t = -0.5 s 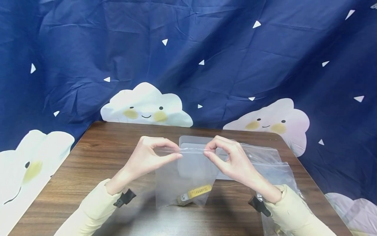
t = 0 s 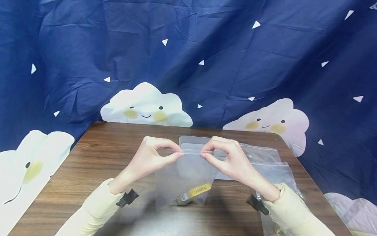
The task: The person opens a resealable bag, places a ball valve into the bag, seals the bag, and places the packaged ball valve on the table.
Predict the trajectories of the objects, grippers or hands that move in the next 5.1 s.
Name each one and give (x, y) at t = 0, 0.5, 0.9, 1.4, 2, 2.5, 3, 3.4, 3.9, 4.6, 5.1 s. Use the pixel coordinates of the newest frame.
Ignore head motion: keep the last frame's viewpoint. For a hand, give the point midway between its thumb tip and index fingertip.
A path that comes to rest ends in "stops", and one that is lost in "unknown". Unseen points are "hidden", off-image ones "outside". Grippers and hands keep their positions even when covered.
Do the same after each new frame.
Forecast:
clear resealable bag containing a yellow-handled ball valve: (184, 178) (185, 178) (186, 178) (186, 178) (187, 177) (187, 178) (187, 178) (188, 180) (185, 181) (171, 174) (156, 173)
left hand: (186, 153) (188, 154) (194, 155) (190, 155) (177, 155) (172, 152) (172, 151) (176, 153) (173, 151) (157, 143) (143, 139)
right hand: (206, 155) (203, 156) (199, 155) (204, 157) (222, 158) (227, 157) (230, 160) (218, 176) (203, 197) (194, 192) (182, 188)

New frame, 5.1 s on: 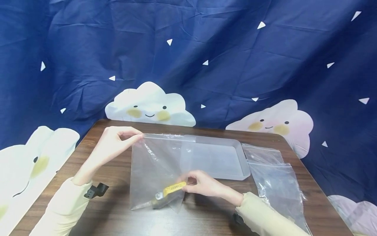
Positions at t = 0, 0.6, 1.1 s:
clear resealable bag containing a yellow-handled ball valve: (159, 171) (147, 169) (149, 168)
left hand: (147, 137) (138, 130) (141, 132)
right hand: (184, 186) (173, 179) (173, 177)

